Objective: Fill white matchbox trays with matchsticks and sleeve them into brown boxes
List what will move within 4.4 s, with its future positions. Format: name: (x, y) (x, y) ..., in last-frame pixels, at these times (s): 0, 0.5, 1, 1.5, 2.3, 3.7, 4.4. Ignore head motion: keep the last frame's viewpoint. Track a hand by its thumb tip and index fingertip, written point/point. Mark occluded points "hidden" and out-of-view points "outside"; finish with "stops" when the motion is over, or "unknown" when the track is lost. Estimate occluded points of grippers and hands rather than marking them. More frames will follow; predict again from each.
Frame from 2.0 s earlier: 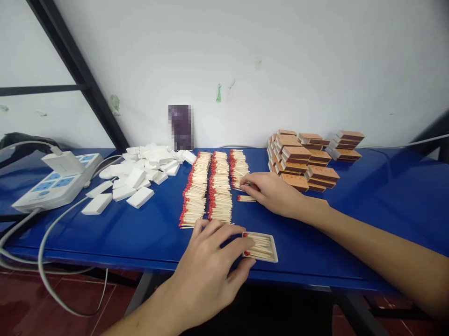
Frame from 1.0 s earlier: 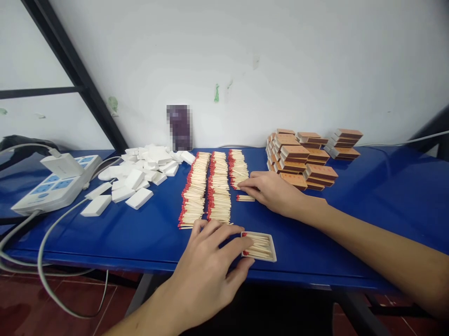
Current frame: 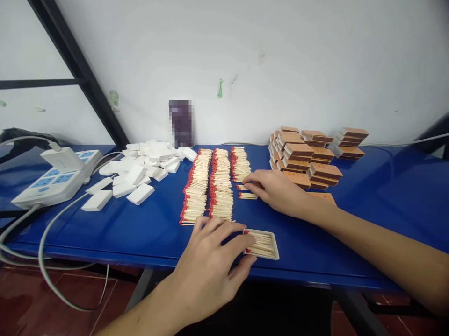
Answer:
white matchbox tray with matches: (261, 244) (261, 243) (260, 243) (254, 237) (255, 238) (257, 238) (260, 242)
small bunch of matchsticks: (248, 193) (247, 193) (248, 198) (250, 200) (251, 205) (254, 215) (255, 215)
left hand: (250, 252)/(256, 246) (251, 251)/(257, 245) (251, 251)/(258, 245) (246, 245)/(249, 217) (249, 248)/(250, 223) (250, 249)/(256, 238) (253, 253)/(254, 237)
right hand: (246, 184)/(243, 191) (244, 184)/(243, 190) (247, 199)/(250, 207) (247, 200)/(249, 205) (255, 206)/(259, 208) (260, 217)/(266, 217) (264, 221)/(272, 226)

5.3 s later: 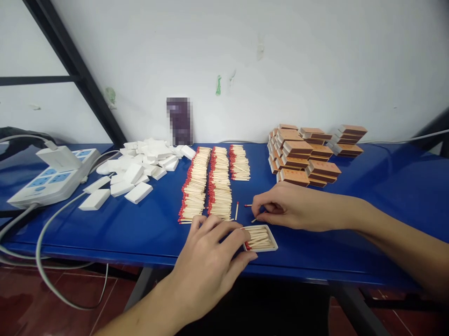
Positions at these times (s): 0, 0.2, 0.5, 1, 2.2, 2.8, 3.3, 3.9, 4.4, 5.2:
white matchbox tray with matches: (260, 238) (260, 240) (265, 247) (265, 246) (262, 243) (260, 241) (260, 241) (256, 238) (255, 238) (259, 237)
small bunch of matchsticks: (255, 212) (256, 210) (254, 209) (246, 207) (246, 207) (255, 214) (255, 208) (253, 232) (253, 236) hidden
left hand: (252, 250)/(250, 245) (254, 252)/(251, 246) (256, 259)/(254, 247) (257, 260)/(254, 246) (255, 254)/(253, 242) (253, 251)/(253, 239) (252, 253)/(253, 239) (250, 248)/(251, 226) (250, 247)/(252, 233) (249, 243)/(256, 239)
right hand: (261, 218)/(262, 223) (271, 220)/(267, 226) (265, 221)/(263, 228) (247, 206)/(258, 209) (252, 208)/(251, 213) (261, 218)/(269, 220) (265, 212)/(269, 214) (269, 238)/(271, 241) (263, 242)/(270, 249) (248, 183)/(245, 182)

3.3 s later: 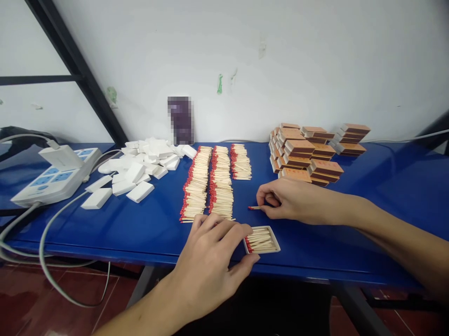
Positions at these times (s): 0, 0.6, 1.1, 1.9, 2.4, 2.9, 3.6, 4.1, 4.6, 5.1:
small bunch of matchsticks: (257, 207) (255, 231) (255, 235) hidden hidden hidden hidden hidden hidden hidden
left hand: (254, 251)/(255, 238) (251, 247)/(253, 225) (252, 246)/(254, 232) (251, 242)/(258, 238) (251, 246)/(258, 242) (254, 249)/(262, 243) stops
right hand: (267, 211)/(271, 213) (271, 237)/(273, 240) (265, 241)/(272, 248) (249, 182)/(247, 181) (250, 184)/(252, 189) (251, 180)/(249, 184) (249, 179)/(247, 187) (249, 179)/(249, 187) (247, 178)/(244, 184) (250, 178)/(250, 185)

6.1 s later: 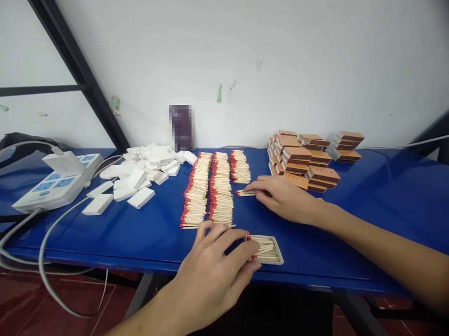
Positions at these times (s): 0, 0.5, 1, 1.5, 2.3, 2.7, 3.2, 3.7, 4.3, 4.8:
white matchbox tray with matches: (265, 249) (265, 249) (264, 248) (256, 240) (254, 239) (252, 237) (254, 240) stops
small bunch of matchsticks: (246, 193) (245, 194) (248, 197) (251, 201) (253, 202) (250, 230) (252, 237) stops
left hand: (255, 258)/(258, 251) (256, 258)/(260, 253) (254, 256)/(258, 250) (247, 248)/(254, 232) (246, 245)/(252, 223) (244, 246)/(248, 217) (248, 248)/(254, 236) stops
right hand: (255, 189)/(243, 194) (253, 193)/(239, 194) (245, 195)/(245, 202) (253, 201)/(258, 206) (255, 202)/(259, 207) (257, 230)/(266, 237) (257, 238)/(266, 246) (259, 238)/(261, 240) (257, 238)/(263, 240) (261, 238)/(265, 239)

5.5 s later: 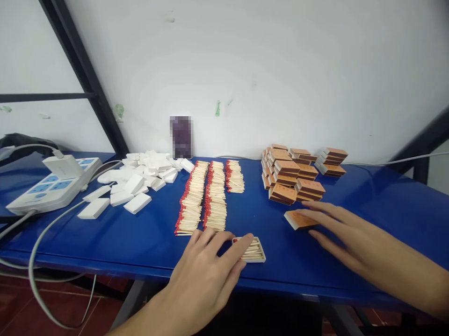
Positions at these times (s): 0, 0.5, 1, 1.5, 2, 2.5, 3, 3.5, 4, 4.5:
white matchbox tray with matches: (249, 249) (250, 252) (238, 283) hidden hidden hidden hidden hidden hidden hidden
brown matchbox sleeve: (301, 218) (278, 259) (253, 282) (354, 153) (339, 160) (336, 162) (339, 161) (335, 159) stops
empty white matchbox tray: (187, 165) (187, 165) (187, 165) (187, 165) (187, 165) (187, 165) (187, 165) (187, 166) (189, 155) (277, 270)
brown matchbox sleeve: (283, 193) (283, 193) (283, 193) (283, 193) (283, 193) (283, 193) (283, 193) (283, 193) (279, 198) (292, 212)
left hand: (239, 259)/(254, 238) (240, 261)/(248, 228) (251, 314)/(252, 246) (262, 310)/(257, 267) (249, 278)/(254, 274) (251, 281)/(253, 277) (221, 248)/(229, 248) (184, 168)/(190, 158) (188, 156)/(190, 153) (257, 244)/(268, 245)
right hand: (312, 233)/(294, 213) (274, 270)/(260, 242) (258, 296)/(238, 269) (357, 156)/(345, 157) (333, 167)/(328, 165) (332, 169)/(331, 163) (331, 163)/(336, 162) (294, 203)/(285, 197) (293, 210)/(277, 209) (264, 190)/(261, 191)

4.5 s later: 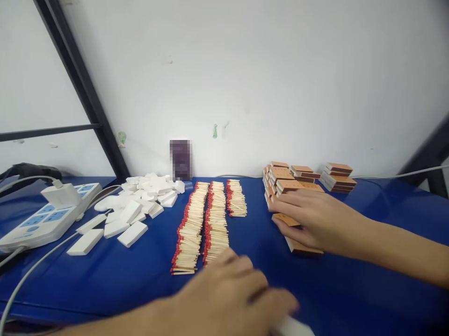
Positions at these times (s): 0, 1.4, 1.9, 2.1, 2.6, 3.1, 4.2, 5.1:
empty white matchbox tray: (295, 328) (272, 319) stops
a few red-tipped matchsticks: hidden hidden hidden hidden hidden hidden (240, 223) (244, 240)
left hand: (267, 288)/(279, 289) (262, 316)/(276, 315) outside/(277, 317) outside/(274, 315) (269, 321)/(273, 313) (285, 335)/(275, 311) outside/(271, 298) outside/(271, 313)

